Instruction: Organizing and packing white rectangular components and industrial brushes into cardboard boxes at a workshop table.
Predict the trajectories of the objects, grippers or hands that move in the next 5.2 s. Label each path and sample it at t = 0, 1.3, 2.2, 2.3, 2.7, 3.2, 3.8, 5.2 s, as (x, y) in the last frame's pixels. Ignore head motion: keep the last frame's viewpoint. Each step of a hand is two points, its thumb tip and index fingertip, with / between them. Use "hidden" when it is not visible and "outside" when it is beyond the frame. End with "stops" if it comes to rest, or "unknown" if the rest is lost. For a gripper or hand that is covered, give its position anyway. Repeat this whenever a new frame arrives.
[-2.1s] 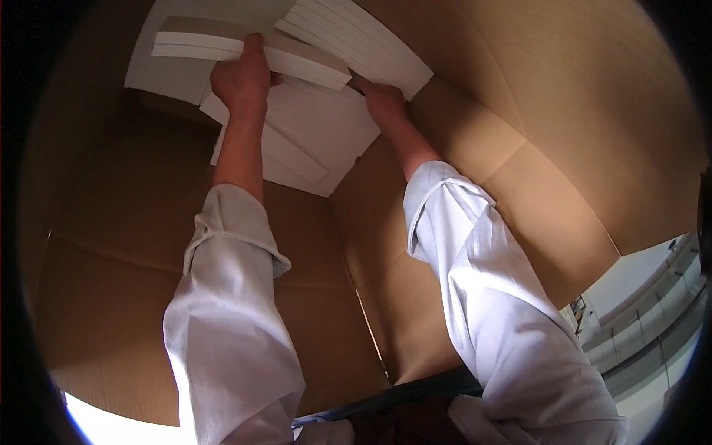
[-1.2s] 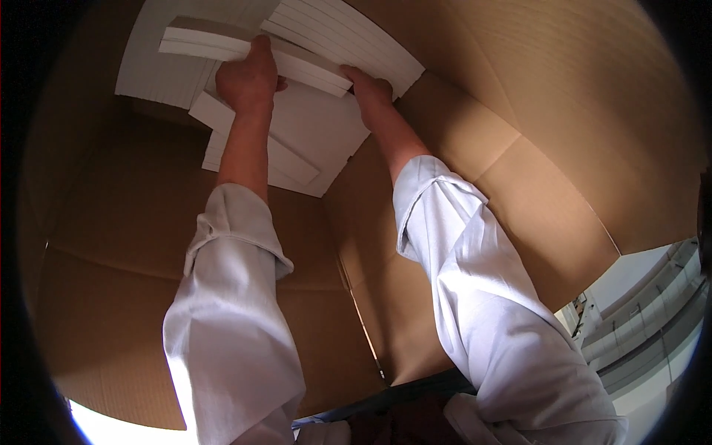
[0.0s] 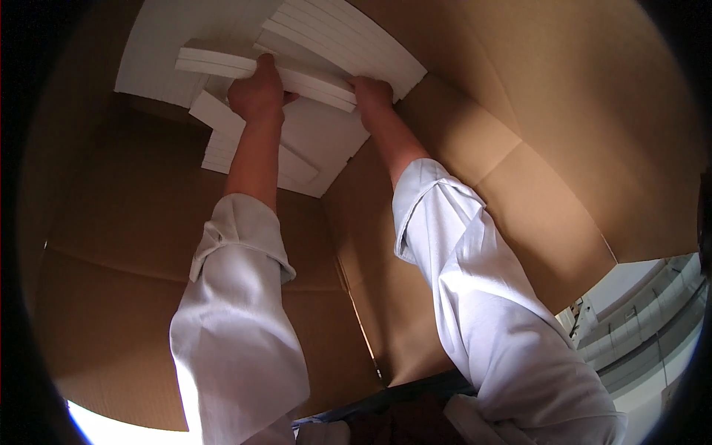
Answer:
small bunch of slim white boxes: (267, 75) (219, 46) (256, 38) (257, 38) (239, 44) (243, 34) (249, 32) (263, 22)
left hand: (268, 51)/(268, 74) (205, 36)/(200, 43) (245, 5)/(233, 17) (249, 7)/(241, 17) (241, 20)/(233, 35) (205, 46)/(219, 19) (252, 6)/(231, 19) (285, 25)/outside
right hand: (347, 79)/(351, 90) (290, 63)/(309, 74) (322, 53)/(324, 71) (325, 52)/(323, 65) (308, 65)/(325, 56) (316, 69)/(331, 62) (330, 57)/(334, 64) (333, 44)/(329, 59)

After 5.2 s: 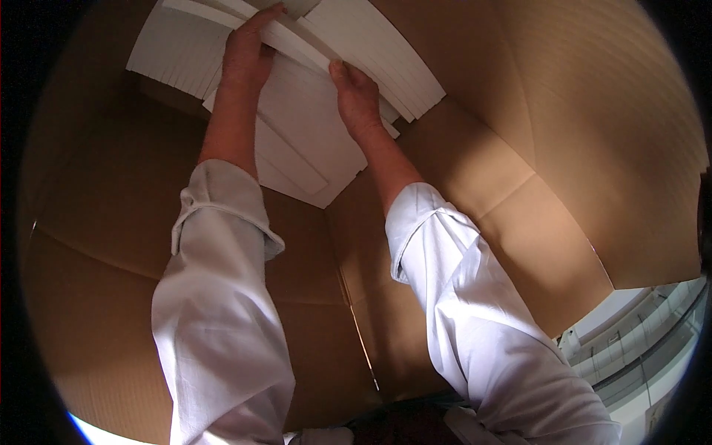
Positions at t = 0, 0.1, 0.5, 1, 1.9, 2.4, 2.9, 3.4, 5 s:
small bunch of slim white boxes: (267, 29) (264, 29) (260, 34) (263, 34) (261, 27) (284, 31) (327, 60) (338, 73) hidden
left hand: (287, 33)/(280, 5) (253, 14)/(258, 3) (270, 19)/(272, 17) (270, 14)/(272, 13) (259, 24)/(230, 29) outside (279, 11)/(256, 3) (308, 38)/(289, 21) (309, 47)/(298, 28)
right hand: (333, 59)/(327, 71) (328, 58)/(321, 72) (332, 56)/(325, 72) (333, 57)/(329, 70) (332, 55)/(330, 92) (351, 70)/(350, 96) (395, 94)/(403, 98) (362, 101)/(370, 105) (327, 79)/(347, 78)

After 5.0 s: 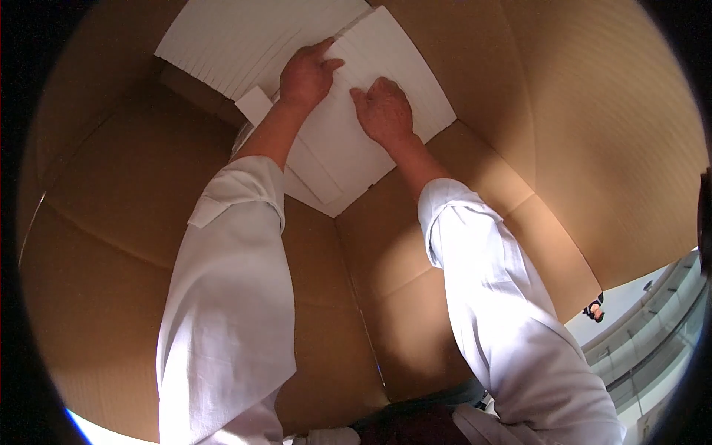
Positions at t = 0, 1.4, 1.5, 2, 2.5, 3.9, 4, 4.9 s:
single slim white box: (296, 157) (296, 157) (296, 157) (306, 158) (303, 158) (311, 172) (311, 172) (284, 164)
left hand: (339, 60)/(328, 40) (319, 75)/(305, 53) (321, 74)/(308, 52) (302, 88)/(278, 86) (283, 107)/(264, 98) (306, 100)/(280, 76) (306, 100)/(279, 77) (261, 135)/(240, 133)
right hand: (353, 94)/(370, 95) (348, 98)/(372, 85) (350, 97)/(375, 83) (354, 87)/(377, 74) (358, 86)/(381, 78) (365, 92)/(388, 82) (370, 79)/(399, 58) (304, 197)/(316, 166)

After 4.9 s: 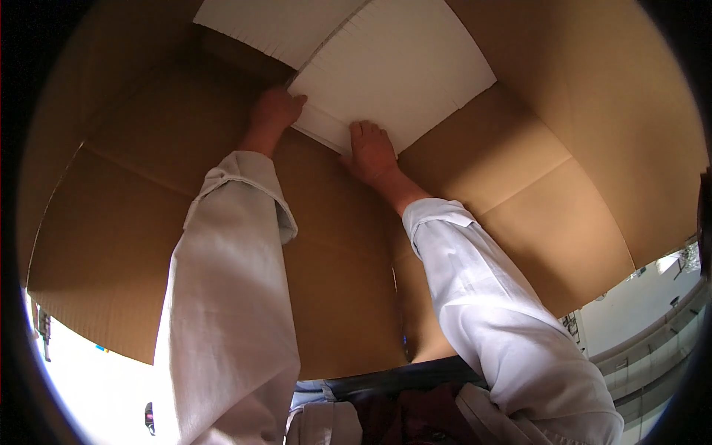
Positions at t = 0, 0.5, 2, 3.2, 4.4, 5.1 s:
left hand: (303, 99)/(283, 99) (298, 106)/(278, 102) (344, 27)/(333, 17) unknown
right hand: (343, 157)/(354, 128) (348, 156)/(356, 135) (378, 98)/(390, 95) unknown

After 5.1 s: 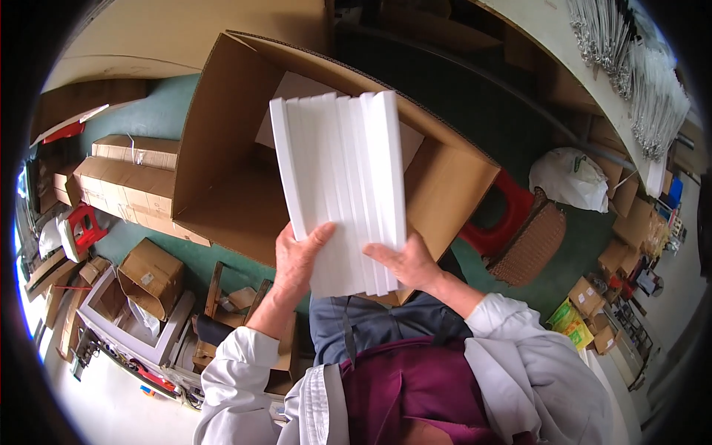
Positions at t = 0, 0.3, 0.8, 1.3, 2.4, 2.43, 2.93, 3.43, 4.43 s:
wide stack of slim white boxes: (344, 191) (315, 171) (303, 141) (311, 142) (311, 142) (310, 144) (313, 138) (306, 142) (308, 142)
left hand: (334, 221)/(325, 216) (299, 175)/(301, 185) (291, 144)/(288, 152) (303, 142)/(293, 139) (298, 138)/(278, 129) (298, 138)/(279, 129) (301, 139)/(283, 126) (284, 177)/(280, 177) (278, 170)/(290, 165)
right hand: (367, 247)/(371, 221) (323, 196)/(325, 200) (304, 159)/(308, 161) (307, 156)/(313, 160) (321, 163)/(330, 171) (321, 164)/(330, 171) (305, 136)/(304, 120) (297, 125)/(295, 110) (293, 122)/(295, 102)

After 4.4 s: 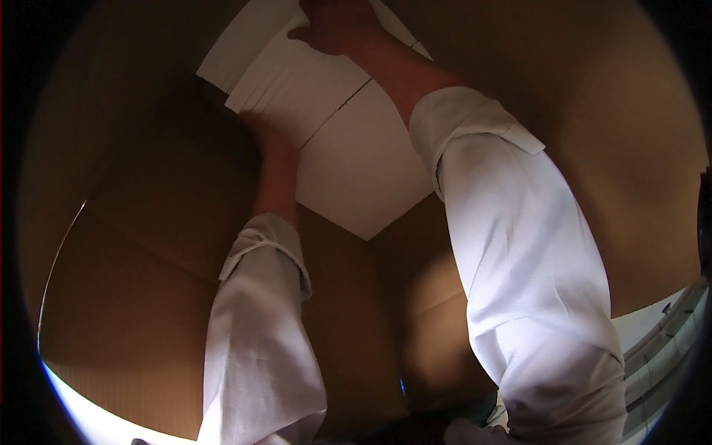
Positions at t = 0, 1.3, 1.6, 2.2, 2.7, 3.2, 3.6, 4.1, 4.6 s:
wide stack of slim white boxes: (309, 69) (315, 60) (295, 65) (310, 75) stops
left hand: (242, 106)/(262, 97) (237, 81)/(239, 92) (263, 90)/(252, 110) (469, 240)/(463, 223) (356, 416)/(354, 400) (334, 405)/(332, 394) (387, 417)/(384, 408) (388, 411)/(385, 403) (522, 411)/(516, 402)
right hand: (297, 27)/outside (311, 34)/outside (339, 42)/(347, 4) (456, 171)/(470, 139) (577, 316)/(578, 298) (599, 319)/(603, 308) (619, 281)/(619, 276) (623, 295)/(617, 291) (677, 216)/(673, 220)

